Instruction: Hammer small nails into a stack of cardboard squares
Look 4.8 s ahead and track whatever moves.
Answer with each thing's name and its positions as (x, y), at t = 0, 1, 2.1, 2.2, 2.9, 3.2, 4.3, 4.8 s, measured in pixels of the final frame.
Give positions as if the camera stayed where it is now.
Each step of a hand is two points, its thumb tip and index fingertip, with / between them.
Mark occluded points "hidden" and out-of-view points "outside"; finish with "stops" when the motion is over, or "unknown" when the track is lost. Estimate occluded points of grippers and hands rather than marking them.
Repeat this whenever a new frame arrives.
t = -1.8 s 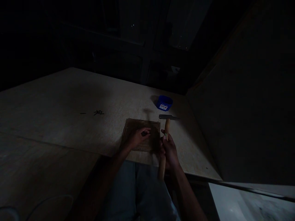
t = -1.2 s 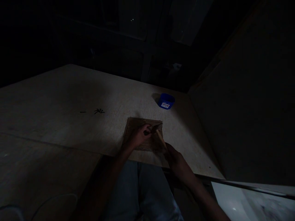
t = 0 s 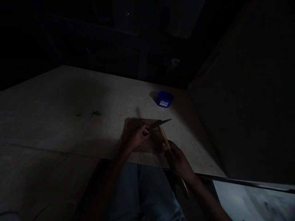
wooden-handled hammer: (167, 145) (174, 134) (173, 136) stops
small dark nail: hidden hidden hidden hidden hidden (97, 109) (150, 132) (150, 132)
left hand: (149, 134)/(149, 128) (106, 119)/(109, 112) (96, 115)/(100, 114) (98, 115)/(101, 114) unknown
right hand: (164, 146)/(160, 143) (174, 133)/(171, 130) (172, 132)/(169, 131) stops

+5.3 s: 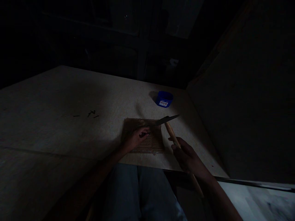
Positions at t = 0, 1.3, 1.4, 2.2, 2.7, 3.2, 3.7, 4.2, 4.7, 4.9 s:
wooden-handled hammer: (176, 142) (163, 147) (165, 144) (162, 137) (162, 139) (168, 141) (175, 140) (170, 141) stops
small dark nail: hidden hidden hidden hidden hidden hidden hidden hidden (127, 123) (142, 130)
left hand: (147, 135)/(149, 129) (147, 135)/(148, 131) (147, 135)/(149, 132) (148, 135)/(151, 133) (149, 136)/(150, 133) (133, 127)/(133, 119) (85, 120)/(85, 116) (85, 117)/(86, 118) (124, 123)/(127, 121) (142, 131)/(142, 130)
right hand: (171, 145)/(168, 140) (162, 151)/(157, 144) (163, 148)/(158, 142) (159, 133)/(158, 131) (160, 135)/(158, 133) (168, 137)/(164, 133) (175, 139)/(174, 132) (170, 138)/(168, 131) (171, 137)/(169, 133) (169, 137)/(167, 133)

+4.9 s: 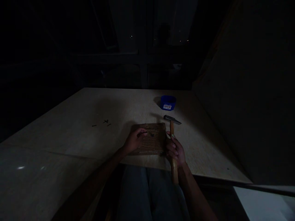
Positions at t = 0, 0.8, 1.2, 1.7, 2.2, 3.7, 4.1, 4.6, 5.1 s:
wooden-handled hammer: (173, 141) (166, 140) (165, 139) (164, 140) (164, 141) (167, 146) (166, 148) (167, 149) (171, 140)
right hand: (172, 138)/(169, 134) (161, 138)/(160, 136) (160, 138)/(159, 136) (160, 138)/(160, 136) (159, 139)/(158, 137) (163, 149)/(157, 143) (162, 149)/(157, 145) (162, 151)/(158, 148) (166, 139)/(165, 135)

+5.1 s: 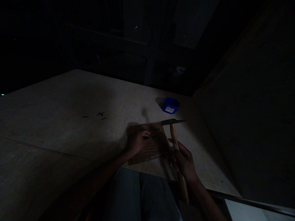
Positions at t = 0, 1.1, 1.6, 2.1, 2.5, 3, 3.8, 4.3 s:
wooden-handled hammer: (177, 148) (191, 158) (191, 161) (191, 161) (191, 161) (190, 160) stops
small dark nail: hidden hidden hidden (141, 130) (146, 131) (150, 135) stops
left hand: (151, 139)/(151, 135) (96, 122)/(98, 119) (102, 119)/(103, 121) (143, 131)/(141, 127) (150, 132)/(146, 128) (149, 134)/(149, 133) (149, 137)/(151, 136) (149, 138)/(150, 136)
right hand: (172, 147)/(168, 141) (187, 156)/(185, 155) (188, 156)/(184, 152) unknown

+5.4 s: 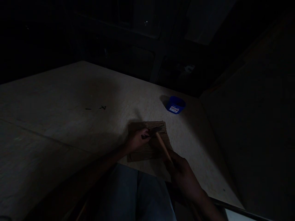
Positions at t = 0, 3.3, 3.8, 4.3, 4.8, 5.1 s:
wooden-handled hammer: (168, 157) (191, 159) stops
small dark nail: (88, 109) (145, 131) (149, 132) (150, 135) stops
left hand: (150, 138)/(150, 135) (147, 130)/(144, 130) (148, 135)/(149, 132) (149, 136)/(152, 135) stops
right hand: (163, 157)/(158, 154) (188, 153)/(183, 148) stops

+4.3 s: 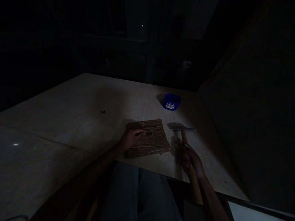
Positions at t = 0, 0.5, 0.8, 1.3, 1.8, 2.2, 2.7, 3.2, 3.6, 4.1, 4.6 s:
wooden-handled hammer: (188, 153) (188, 153) (188, 154) (187, 154) (171, 152) (163, 151) (158, 153) (160, 153) (172, 152) (182, 158) (191, 155)
left hand: (145, 133)/(148, 133) (145, 134)/(147, 134) (145, 134)/(147, 134) (145, 135)/(147, 134) (145, 135)/(146, 130) (145, 136)/(146, 130) (145, 136)/(145, 131) (145, 136)/(146, 133) (146, 135)/(146, 132) (140, 132)/(141, 123) (101, 114)/(100, 110)
right hand: (183, 147)/(179, 142) (184, 147)/(180, 143) (183, 147)/(180, 141) (182, 147)/(180, 142) (165, 154)/(163, 146) (156, 151)/(153, 146) (153, 153)/(151, 151) (154, 155)/(152, 151) (165, 153)/(165, 145) (177, 161)/(175, 151) (187, 157)/(184, 150)

